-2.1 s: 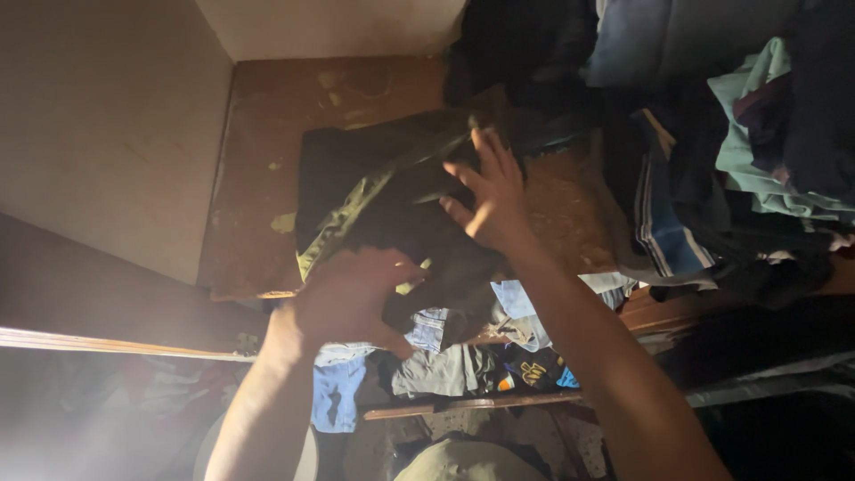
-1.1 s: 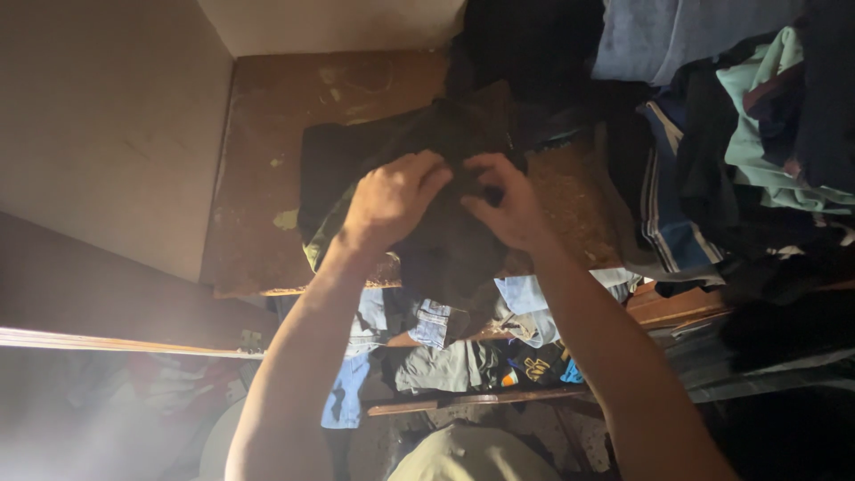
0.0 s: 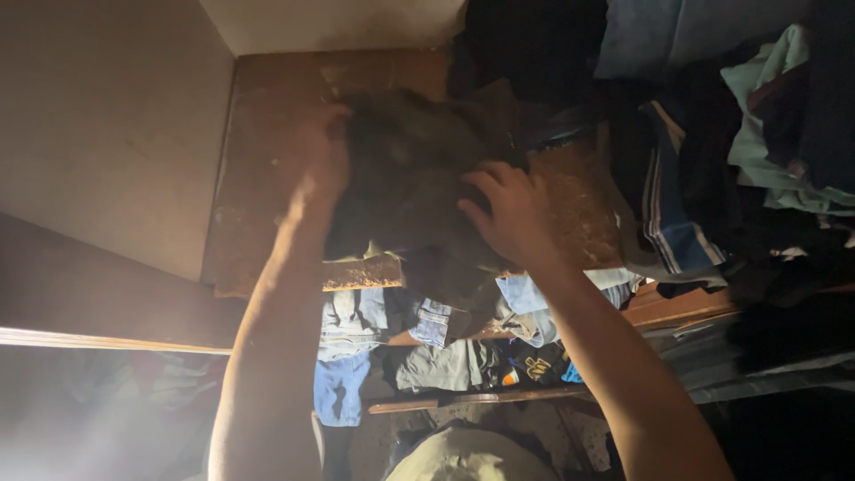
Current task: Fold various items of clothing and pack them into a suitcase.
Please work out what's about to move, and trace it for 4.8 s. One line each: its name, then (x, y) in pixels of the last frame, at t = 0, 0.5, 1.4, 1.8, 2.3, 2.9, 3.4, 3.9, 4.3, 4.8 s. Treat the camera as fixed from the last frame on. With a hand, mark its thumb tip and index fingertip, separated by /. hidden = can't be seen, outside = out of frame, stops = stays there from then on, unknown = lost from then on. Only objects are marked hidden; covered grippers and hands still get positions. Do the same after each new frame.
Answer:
olive green garment: (417, 194) (411, 194) (416, 196) (414, 193) (410, 193) (413, 184) (407, 188) (405, 188) (400, 170) (414, 194)
left hand: (349, 132)/(353, 119) (416, 304)/(445, 279) (406, 288)/(422, 259) (407, 225)/(406, 193) (385, 255)/(384, 232) (404, 210)/(400, 194) (399, 164)/(395, 97) (407, 138)/(402, 118) (475, 222)/(490, 200) (388, 239)/(387, 205)
right hand: (462, 206)/(469, 179) (485, 296)/(464, 270) (484, 274)/(475, 255) (479, 215)/(486, 229) (489, 223)/(491, 230) (423, 266)/(418, 216) (421, 241)/(413, 203) (421, 241)/(412, 204) (426, 250)/(428, 218) (497, 227)/(497, 224)

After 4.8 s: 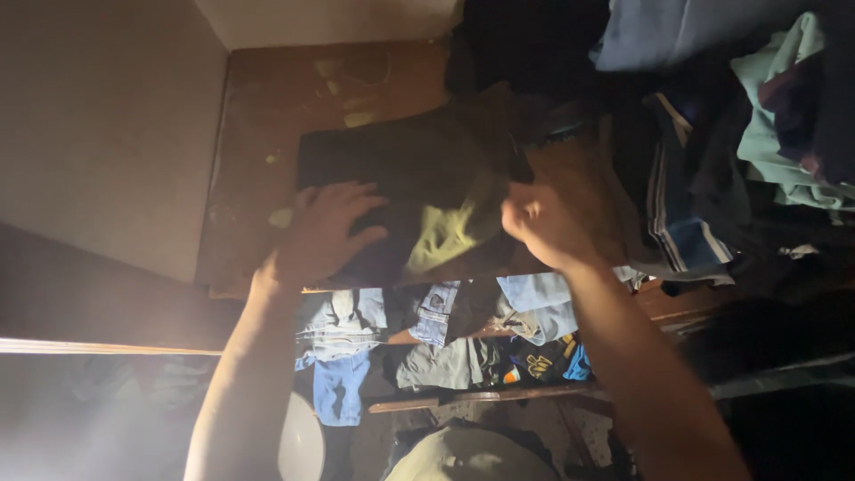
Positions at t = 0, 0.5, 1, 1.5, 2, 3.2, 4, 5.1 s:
olive green garment: (407, 190) (405, 189) (401, 190) (402, 192) (399, 192) (395, 182) (388, 154) (411, 227)
left hand: (381, 235)/(381, 201) (340, 173)/(336, 150) (304, 156)/(293, 133) (319, 138)/(295, 129) (299, 131)/(282, 126) (336, 187)/(298, 116) (290, 170)/(272, 89) (402, 197)/(394, 166)
right hand: (492, 222)/(493, 219) (479, 213)/(490, 179) (463, 287)/(462, 237) (488, 126)/(515, 118) (444, 147)/(459, 106) (470, 181)/(509, 151) (486, 138)/(520, 47) (409, 217)/(405, 169)

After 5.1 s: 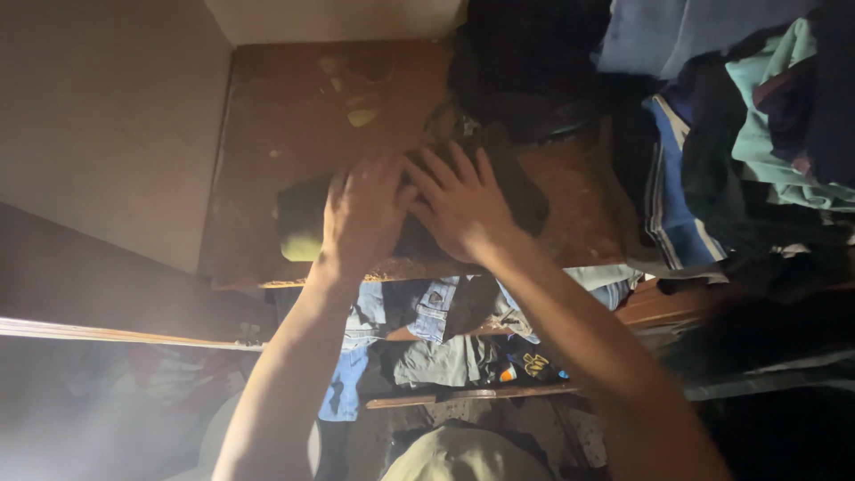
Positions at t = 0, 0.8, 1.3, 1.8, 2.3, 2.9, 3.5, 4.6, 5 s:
olive green garment: (414, 220) (395, 211) (393, 205) (409, 193) (402, 165) (428, 183) (391, 195) (412, 209) (433, 126)
left hand: (407, 190)/(398, 158) (344, 208)/(327, 177) (345, 204)/(323, 172) (416, 270)/(413, 196) (370, 183)/(381, 134) (386, 158)/(387, 116) (355, 131)/(354, 106) (408, 184)/(403, 129) (401, 128)/(351, 72)
right hand: (413, 210)/(410, 162) (422, 223)/(441, 165) (415, 263)/(407, 217) (443, 256)/(426, 211) (422, 234)/(442, 164) (441, 202)/(514, 110) (395, 195)/(398, 143) (438, 199)/(466, 133) (499, 205)/(508, 124)

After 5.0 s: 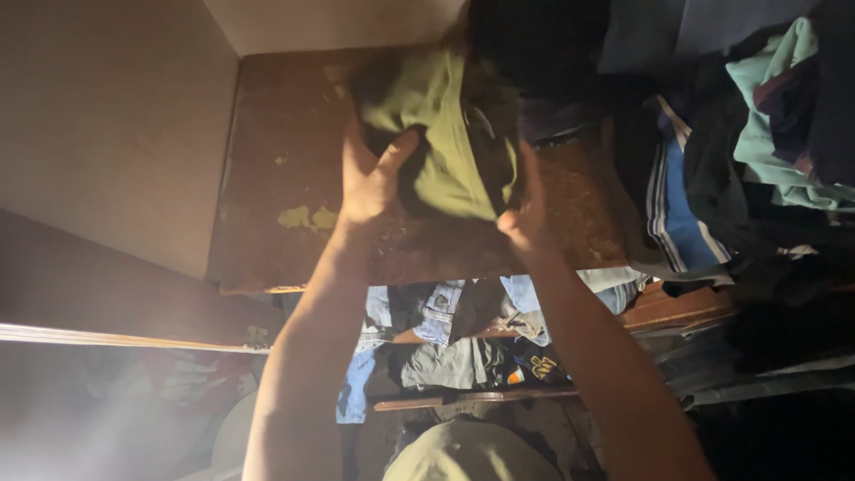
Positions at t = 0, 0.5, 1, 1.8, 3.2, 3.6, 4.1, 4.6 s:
olive green garment: (441, 138) (489, 154) (497, 143) (566, 7) (554, 15) stops
left hand: (409, 140)/(360, 87) (425, 138)/(377, 99) (463, 163)/(436, 105) (555, 15)/outside (544, 145)/(541, 114) (524, 180)/(527, 161) stops
right hand: (507, 213)/(513, 135) (516, 183)/(530, 153) (548, 173)/(558, 141) (533, 182)/(540, 173) (527, 181)/(539, 162) (523, 193)/(532, 166) (520, 195)/(528, 173) (523, 196)/(528, 173)

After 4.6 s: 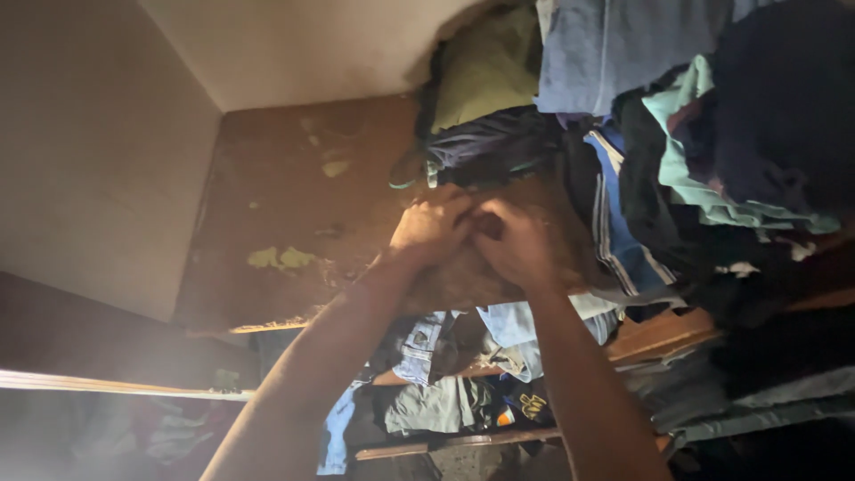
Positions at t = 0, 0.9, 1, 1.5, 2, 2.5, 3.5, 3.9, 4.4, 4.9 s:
left hand: (473, 220)/(474, 203) (605, 302)/(613, 284) (649, 341)/(656, 322) outside outside outside outside outside outside outside/(810, 468)
right hand: (475, 235)/(478, 213) (575, 317)/(600, 296) (615, 349)/(645, 334) outside outside outside outside outside outside outside

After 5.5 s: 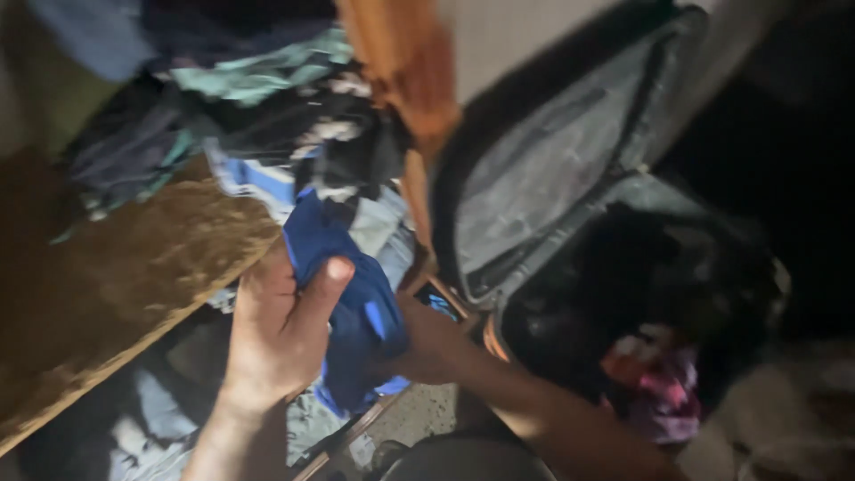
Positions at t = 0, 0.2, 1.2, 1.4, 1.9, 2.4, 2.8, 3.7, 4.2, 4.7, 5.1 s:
royal blue garment: (347, 307) (294, 275) (369, 321) (366, 315) (368, 305) (401, 342) (414, 349) (390, 342) (391, 351) stops
left hand: (348, 266)/(345, 264) (225, 304)/(232, 258) (379, 342)/(371, 296) (370, 332)/(365, 296) (360, 294)/(347, 270) (396, 352)/(396, 322) (405, 355)/(404, 326) (421, 364)/(415, 343) (422, 351)/(432, 326) (499, 330)/(515, 298) (524, 329)/(541, 311)
right hand: (374, 384)/(374, 302) (412, 298)/(403, 268) (370, 312)/(365, 289) (379, 307)/(372, 291) (366, 320)/(377, 278) (402, 305)/(404, 290) (396, 336)/(390, 321) (414, 372)/(410, 348) (420, 348)/(410, 347) (551, 321)/(559, 292) (672, 359)/(684, 349)

